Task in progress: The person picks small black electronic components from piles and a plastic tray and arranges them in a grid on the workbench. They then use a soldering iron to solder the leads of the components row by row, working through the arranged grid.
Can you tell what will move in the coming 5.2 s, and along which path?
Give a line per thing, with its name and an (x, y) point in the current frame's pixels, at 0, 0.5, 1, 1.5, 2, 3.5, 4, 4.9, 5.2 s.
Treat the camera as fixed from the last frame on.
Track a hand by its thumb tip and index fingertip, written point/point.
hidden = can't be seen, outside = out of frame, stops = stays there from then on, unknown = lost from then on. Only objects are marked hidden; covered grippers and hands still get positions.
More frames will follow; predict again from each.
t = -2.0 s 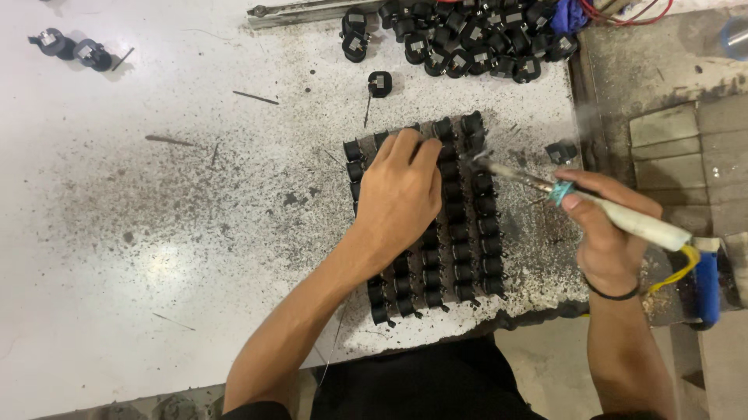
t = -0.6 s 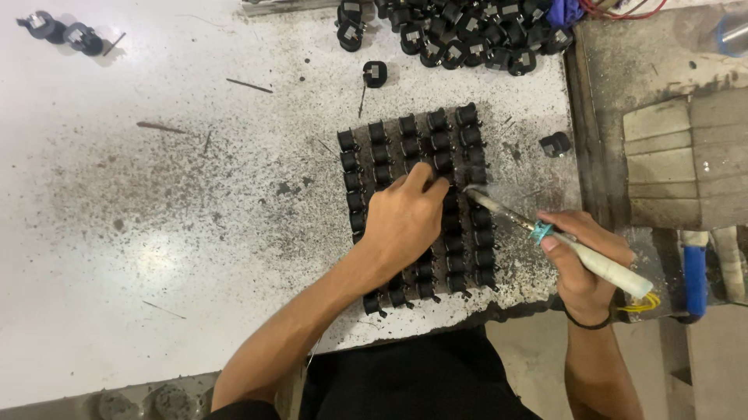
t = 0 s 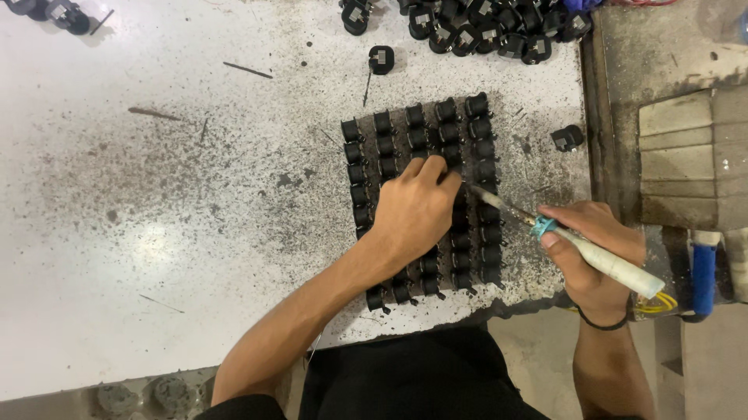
soldering iron with white handle and teal collar: (561, 233) (559, 236) (584, 237) (563, 264) (558, 264) (554, 290) (568, 313) (577, 315) (571, 339)
thin solder wire: (463, 180) (472, 181) (461, 181) (468, 207) (474, 203) (476, 226) (461, 249) (467, 245) (462, 268)
left hand: (439, 194)/(447, 186) (448, 204)/(455, 191) (441, 187)/(441, 180) (448, 219)/(455, 212) (452, 220)/(461, 202) (455, 243)/(463, 228) (437, 261)/(448, 245) (452, 255)/(455, 242) (443, 287)/(453, 262)
right hand: (543, 236)/(548, 212) (536, 231)/(543, 208) (564, 233)/(564, 209) (552, 261)/(552, 234) (532, 256)/(539, 230) (532, 279)/(536, 255) (557, 312)/(556, 285) (556, 306)/(558, 281) (560, 338)/(560, 307)

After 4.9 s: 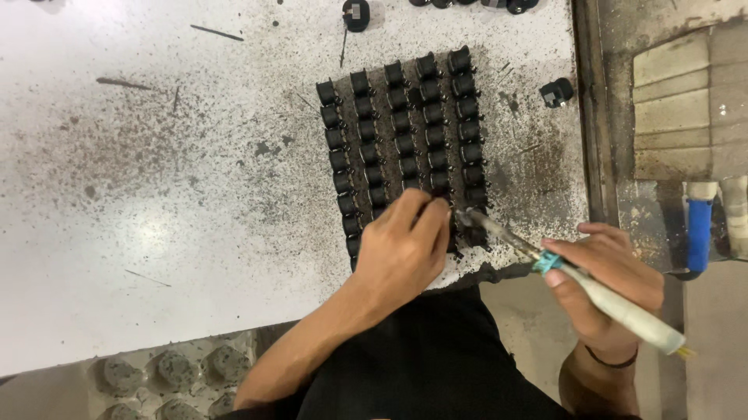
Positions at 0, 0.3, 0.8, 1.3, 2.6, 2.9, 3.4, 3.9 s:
soldering iron with white handle and teal collar: (567, 276) (562, 302) (555, 307) (565, 305) (554, 328) (575, 318) (528, 337) (523, 336)
thin solder wire: (453, 210) (451, 235) (462, 236) (456, 232) (464, 252) (457, 249) (425, 260) (433, 262)
left hand: (439, 221)/(441, 208) (432, 255)/(441, 229) (444, 259)/(454, 239) (446, 241)/(447, 227) (452, 265)/(455, 252) (447, 270)/(447, 244) (396, 274)/(417, 247) (415, 284)/(426, 263)
right hand: (546, 268)/(549, 243) (551, 301)/(551, 271) (536, 300)/(541, 272) (546, 296)/(550, 271) (542, 323)/(544, 296) (570, 320)/(569, 288) (524, 336)/(521, 309) (509, 330)/(511, 303)

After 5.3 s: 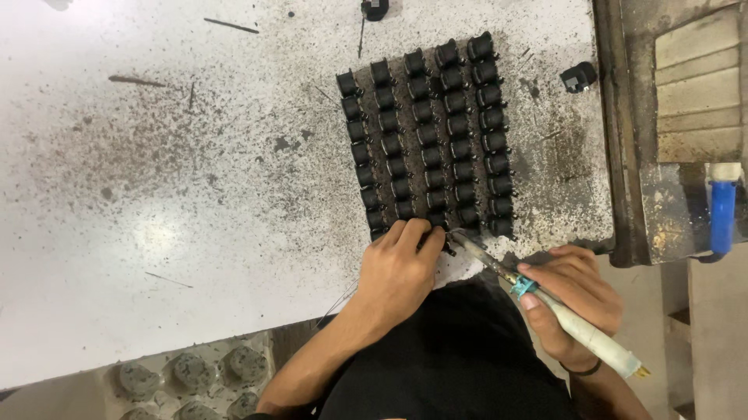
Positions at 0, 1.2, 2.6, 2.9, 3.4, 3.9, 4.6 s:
soldering iron with white handle and teal collar: (542, 300) (541, 274) (529, 256) (520, 256) (550, 228) (538, 219) (562, 197)
thin solder wire: (448, 233) (445, 213) (443, 188) (445, 183) (438, 163) (445, 166) (439, 152)
left hand: (427, 258)/(439, 231) (426, 240)/(437, 211) (429, 226)/(439, 194) (428, 212)/(439, 184) (411, 187)/(429, 157) (425, 191)/(438, 167) (390, 186)/(408, 174)
right hand: (524, 293)/(526, 268) (524, 271)/(527, 245) (509, 246)/(511, 222) (503, 244)/(503, 225) (541, 225)/(539, 202) (516, 215)/(520, 186) (550, 194)/(545, 170)

